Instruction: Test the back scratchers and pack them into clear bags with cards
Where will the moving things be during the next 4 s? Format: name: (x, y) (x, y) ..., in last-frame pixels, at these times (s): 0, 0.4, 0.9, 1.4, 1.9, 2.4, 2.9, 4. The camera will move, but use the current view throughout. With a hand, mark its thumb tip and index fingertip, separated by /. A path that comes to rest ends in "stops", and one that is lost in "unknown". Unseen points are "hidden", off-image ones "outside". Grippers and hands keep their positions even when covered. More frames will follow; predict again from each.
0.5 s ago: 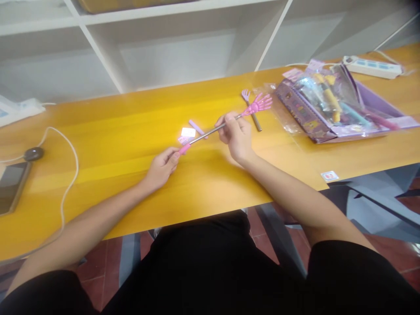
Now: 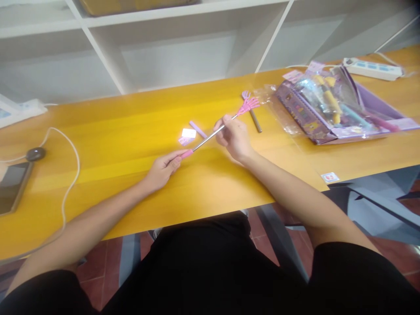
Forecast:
pink telescopic back scratcher: (220, 129) (216, 130) (212, 138) (210, 136) (207, 143) (199, 152) (200, 153) (189, 163)
left hand: (182, 158)/(189, 152) (181, 158)/(187, 148) (181, 158)/(186, 150) (183, 156)/(187, 148) (180, 160)/(185, 152) (182, 164)/(187, 157) (185, 162)/(189, 156) (187, 165)/(179, 167)
right hand: (228, 109)/(218, 133) (220, 116)/(212, 132) (212, 130)/(203, 143) (228, 102)/(224, 113) (218, 116)/(221, 132) (206, 131)/(214, 145) (203, 134)/(210, 147) (191, 164)/(198, 166)

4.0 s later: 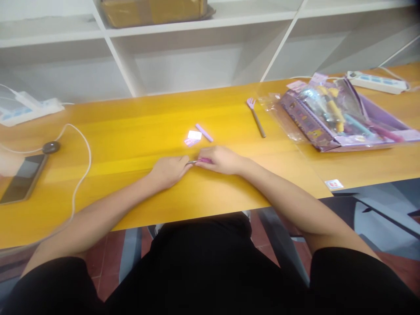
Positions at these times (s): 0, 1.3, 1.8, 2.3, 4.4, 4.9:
pink telescopic back scratcher: (194, 163) (175, 80) (185, 52) (178, 63) (186, 67) (187, 62)
left hand: (191, 165)/(183, 167) (126, 86)/(131, 103) (61, 81)/(49, 86) (38, 71)/(43, 81) unknown
right hand: (195, 164)/(203, 166) (214, 70)/(218, 80) (312, 43)/(321, 46) (290, 56)/(302, 62) (300, 57)/(313, 64) (311, 46)/(331, 52)

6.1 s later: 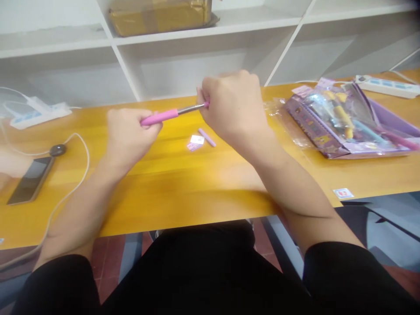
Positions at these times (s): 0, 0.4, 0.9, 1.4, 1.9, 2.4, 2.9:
pink handle grip: (159, 117) (160, 115) (163, 109) (173, 106) (178, 110) hidden hidden
left hand: (151, 122)/(135, 133) (151, 121)/(134, 130) (169, 115)/(148, 123) (171, 110)/(163, 119) (171, 117)/(179, 119) (167, 123)/(161, 128) (169, 127)/(165, 130)
right hand: (204, 100)/(202, 107) (208, 102)/(209, 111) (211, 101)/(210, 111) (208, 101)/(210, 112) (208, 107)/(214, 117) (200, 115)/(207, 126) (193, 119)/(203, 132)

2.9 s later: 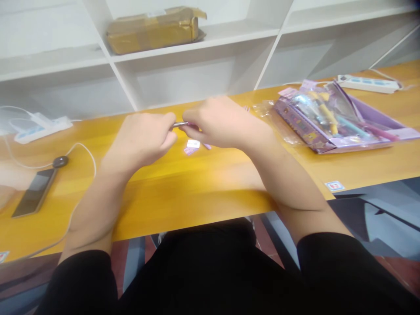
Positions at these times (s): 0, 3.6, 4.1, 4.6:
pink telescopic back scratcher: (180, 124) (175, 71) (178, 70) (183, 74)
right hand: (186, 126)/(197, 137) (289, 57)/(306, 62) (294, 55)/(307, 59) (268, 59)/(280, 65)

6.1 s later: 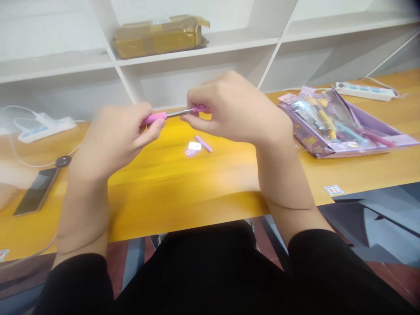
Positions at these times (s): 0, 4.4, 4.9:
pink telescopic back scratcher: (177, 113) (190, 82) (190, 84)
right hand: (188, 115)/(197, 122) (296, 66)/(320, 71) (283, 67)/(308, 70)

